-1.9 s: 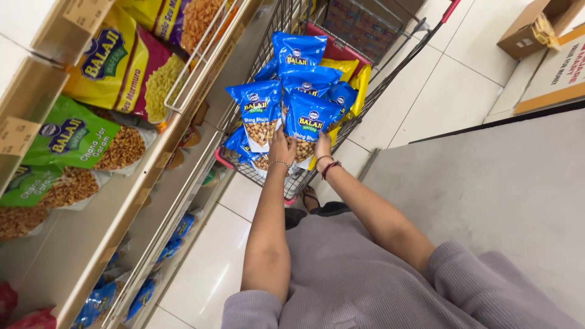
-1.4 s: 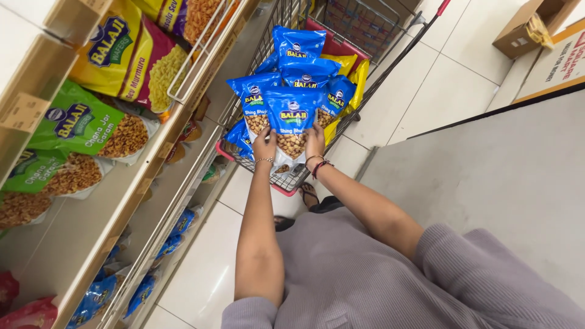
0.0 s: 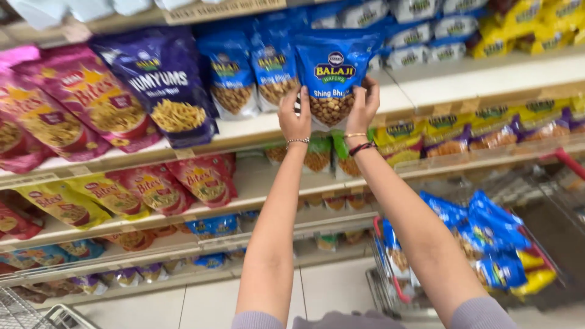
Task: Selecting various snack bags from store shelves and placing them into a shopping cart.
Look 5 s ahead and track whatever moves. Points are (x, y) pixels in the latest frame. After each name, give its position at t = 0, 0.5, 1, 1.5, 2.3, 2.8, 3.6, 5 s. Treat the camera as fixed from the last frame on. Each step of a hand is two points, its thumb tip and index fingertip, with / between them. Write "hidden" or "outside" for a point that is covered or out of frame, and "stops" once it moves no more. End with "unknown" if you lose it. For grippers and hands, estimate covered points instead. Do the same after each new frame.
blue Balaji Shing Bhujia bag: (333, 78) (334, 51) (327, 49) (328, 52) (347, 64) stops
blue Balaji Shing Bhujia bag: (448, 218) (448, 218) (448, 218) (448, 218) (448, 218) (448, 218) (421, 232) (340, 177)
left hand: (304, 90)/(300, 86) (308, 59)/(305, 57) (305, 56)/(301, 54) (313, 73)/(298, 54) (391, 155)/(397, 132) (432, 230)/(436, 209) (402, 238)/(396, 231) (316, 183)/(316, 184)
right hand: (359, 87)/(360, 77) (353, 54)/(357, 45) (345, 55)/(350, 45) (346, 59)/(352, 48) (408, 147)/(427, 128) (448, 242)/(472, 233) (437, 246)/(440, 250) (357, 187)/(357, 184)

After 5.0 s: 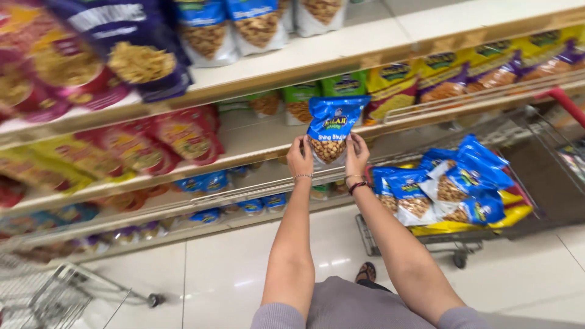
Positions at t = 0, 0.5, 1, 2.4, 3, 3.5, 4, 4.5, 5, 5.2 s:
blue Balaji Shing Bhujia bag: (332, 128) (221, 49) (207, 24) (198, 19) (214, 11) stops
blue Balaji Shing Bhujia bag: (462, 181) (462, 181) (462, 181) (462, 181) (462, 181) (462, 181) (468, 190) (460, 202) (477, 171) (469, 140)
left hand: (306, 137)/(305, 137) (187, 63)/(187, 62) (179, 39)/(178, 39) (203, 60)/(183, 47) (294, 128)/(282, 112) (381, 149)/(375, 134) (442, 184)/(438, 172) (445, 192)/(441, 186) (455, 169)/(447, 167) (445, 139)/(438, 138)
right hand: (350, 137)/(350, 133) (252, 57)/(255, 53) (234, 32)/(238, 26) (243, 51)/(251, 28) (324, 120)/(336, 103) (417, 159)/(435, 149) (479, 201)/(503, 211) (472, 214)/(477, 213) (489, 187)/(497, 187) (484, 155)/(492, 153)

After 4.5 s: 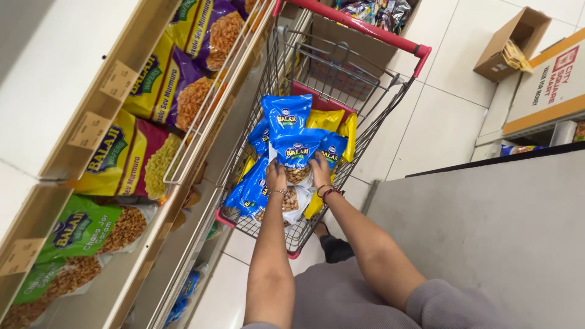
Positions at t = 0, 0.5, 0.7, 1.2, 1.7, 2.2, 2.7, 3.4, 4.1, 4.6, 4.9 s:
blue Balaji Shing Bhujia bag: (296, 157) (273, 150) (233, 154) outside outside outside outside outside outside stops
left hand: (280, 162)/(275, 157) (259, 166)/(254, 164) (217, 176)/(213, 173) outside outside outside outside outside (50, 189)/(5, 179) (199, 193)/(175, 186) (238, 180)/(222, 175)
right hand: (311, 159)/(314, 150) (293, 151)/(299, 142) (258, 149)/(262, 138) (49, 163)/(40, 140) outside outside outside outside (63, 153)/(39, 131) (210, 168)/(200, 152) (259, 149)/(259, 128)

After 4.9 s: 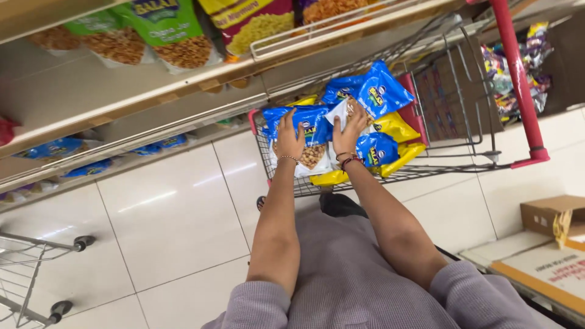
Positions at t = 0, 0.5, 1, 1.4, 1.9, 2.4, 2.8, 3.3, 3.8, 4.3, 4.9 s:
blue Balaji Shing Bhujia bag: (373, 96) (368, 95) (366, 98) (358, 83) (346, 52) outside outside outside outside hidden hidden
left hand: (301, 123)/(293, 107) (340, 115)/(327, 97) (334, 109)/(330, 102) (325, 96)/(322, 92) (305, 65)/(305, 56) outside outside outside outside outside (278, 108)/(273, 77)
right hand: (336, 117)/(354, 103) (359, 119)/(369, 114) (358, 119)/(365, 112) (356, 103)/(367, 97) (353, 72)/(372, 63) outside outside outside outside outside (303, 99)/(320, 79)

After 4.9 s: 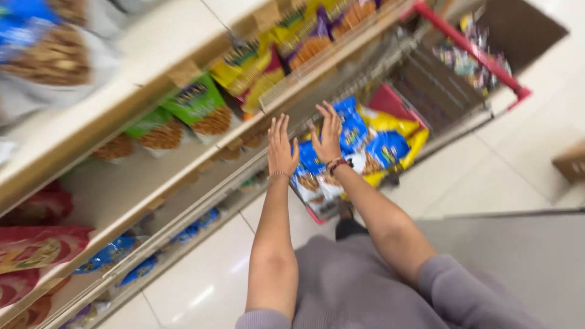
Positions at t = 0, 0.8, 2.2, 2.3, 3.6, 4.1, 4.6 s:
blue Balaji Shing Bhujia bag: (318, 169) (313, 164) (301, 102) (301, 87) outside outside outside
left hand: (296, 138)/(285, 116) (303, 184)/(298, 183) (292, 123)/(281, 119) (290, 106)/(278, 103) outside outside outside
right hand: (312, 125)/(320, 105) (336, 168)/(335, 158) (318, 113)/(325, 99) (320, 95)/(325, 80) outside outside outside

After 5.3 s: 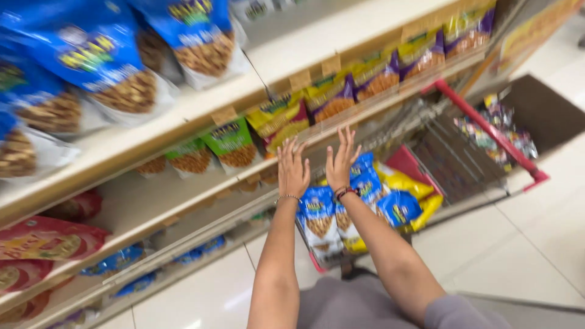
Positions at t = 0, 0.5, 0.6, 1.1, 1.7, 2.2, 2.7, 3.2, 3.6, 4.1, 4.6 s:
blue Balaji Shing Bhujia bag: (367, 187) (367, 187) (367, 187) (362, 190) (361, 191) (361, 176) (360, 124) (344, 34) outside (270, 1) outside
left hand: (306, 159)/(304, 142) (337, 199)/(331, 184) (342, 202)/(335, 186) (356, 210)/(351, 208) (353, 199)/(347, 199) (353, 183)/(343, 177) (344, 127)/(337, 124) (320, 45)/(305, 37) (274, 6)/outside (254, 7)/(241, 4) (254, 25)/(232, 15)
right hand: (328, 145)/(339, 127) (361, 200)/(367, 188) (363, 202)/(367, 191) (378, 187)/(385, 172) (372, 187)/(377, 182) (374, 174)/(376, 169) (372, 124)/(375, 116) (361, 32)/(364, 23) outside outside (280, 25)/outside

